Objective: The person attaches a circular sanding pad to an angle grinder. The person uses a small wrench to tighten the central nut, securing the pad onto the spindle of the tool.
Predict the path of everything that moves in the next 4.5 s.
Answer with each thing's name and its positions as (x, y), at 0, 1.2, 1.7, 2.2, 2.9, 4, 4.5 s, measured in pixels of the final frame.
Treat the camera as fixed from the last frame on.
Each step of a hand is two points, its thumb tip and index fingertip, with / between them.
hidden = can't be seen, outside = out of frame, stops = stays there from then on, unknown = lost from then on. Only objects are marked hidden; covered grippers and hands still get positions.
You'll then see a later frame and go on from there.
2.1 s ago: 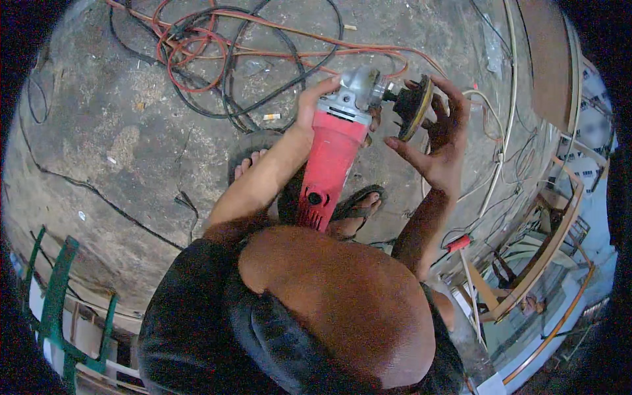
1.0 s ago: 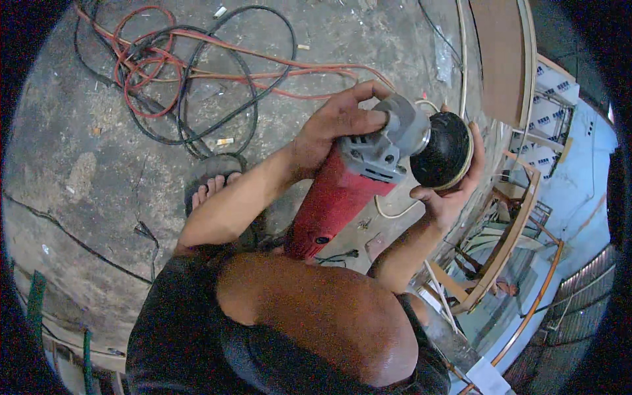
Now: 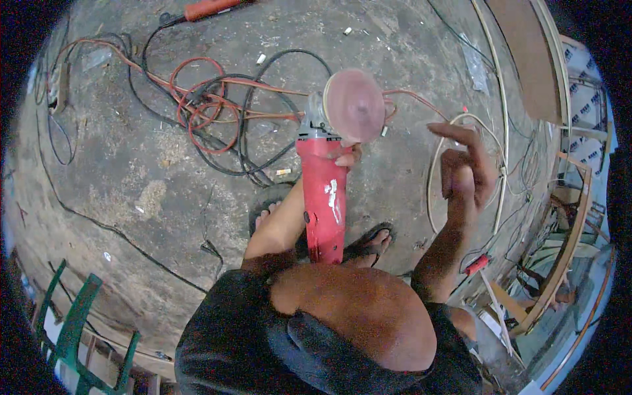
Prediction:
red angle grinder: (322, 178) (319, 180) (361, 191) (352, 195) (364, 205) (324, 178) (313, 187)
round black sanding pad: (354, 106) (341, 111) (422, 152) (421, 145) (415, 154) (342, 119) (327, 135)
left hand: (338, 107)/(356, 96) (331, 114)/(353, 107) (357, 127)/(376, 116) (351, 125)/(370, 117) (364, 148)/(364, 130) (331, 153)/(312, 116) (320, 180)/(298, 146)
right hand: (433, 166)/(443, 114) (415, 160)/(426, 117) (427, 150)/(421, 116) (420, 157)/(423, 114) (442, 135)/(412, 124) (339, 167)/(349, 125) (323, 188)/(330, 143)

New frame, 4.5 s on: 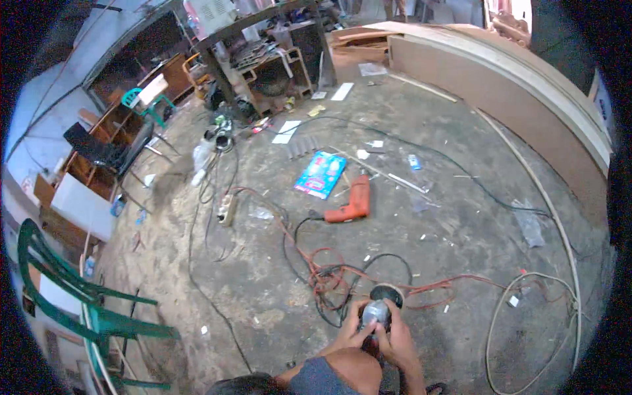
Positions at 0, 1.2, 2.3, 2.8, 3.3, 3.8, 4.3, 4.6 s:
red angle grinder: (374, 324) (367, 326) (369, 331) (364, 328) (363, 324) (366, 327) (364, 340) (367, 338)
left hand: (378, 319)/(372, 301) (362, 318)/(355, 301) (367, 320)/(364, 300) (364, 320)/(359, 300) (362, 317)/(359, 295) (362, 319)/(357, 300) (358, 325)/(355, 303) (362, 320)/(365, 298)
right hand: (379, 324)/(389, 300) (369, 325)/(380, 304) (382, 327)/(386, 306) (376, 327)/(384, 306) (370, 329)/(382, 306) (367, 329)/(379, 308) (394, 303)/(381, 291) (403, 296)/(380, 291)

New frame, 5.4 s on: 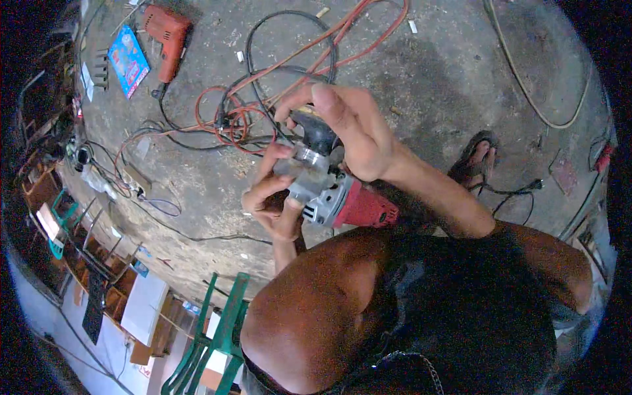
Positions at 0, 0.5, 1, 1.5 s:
red angle grinder: (338, 199) (322, 206) (308, 218) (317, 198)
round black sanding pad: (316, 126) (332, 145) (313, 155) (334, 135)
left hand: (303, 196)/(287, 164) (293, 201)/(289, 153) (260, 205)/(263, 173) (291, 191)/(276, 160)
right hand: (323, 94)/(294, 115) (348, 121)/(310, 119) (324, 122)/(297, 131) (333, 106)/(308, 122)

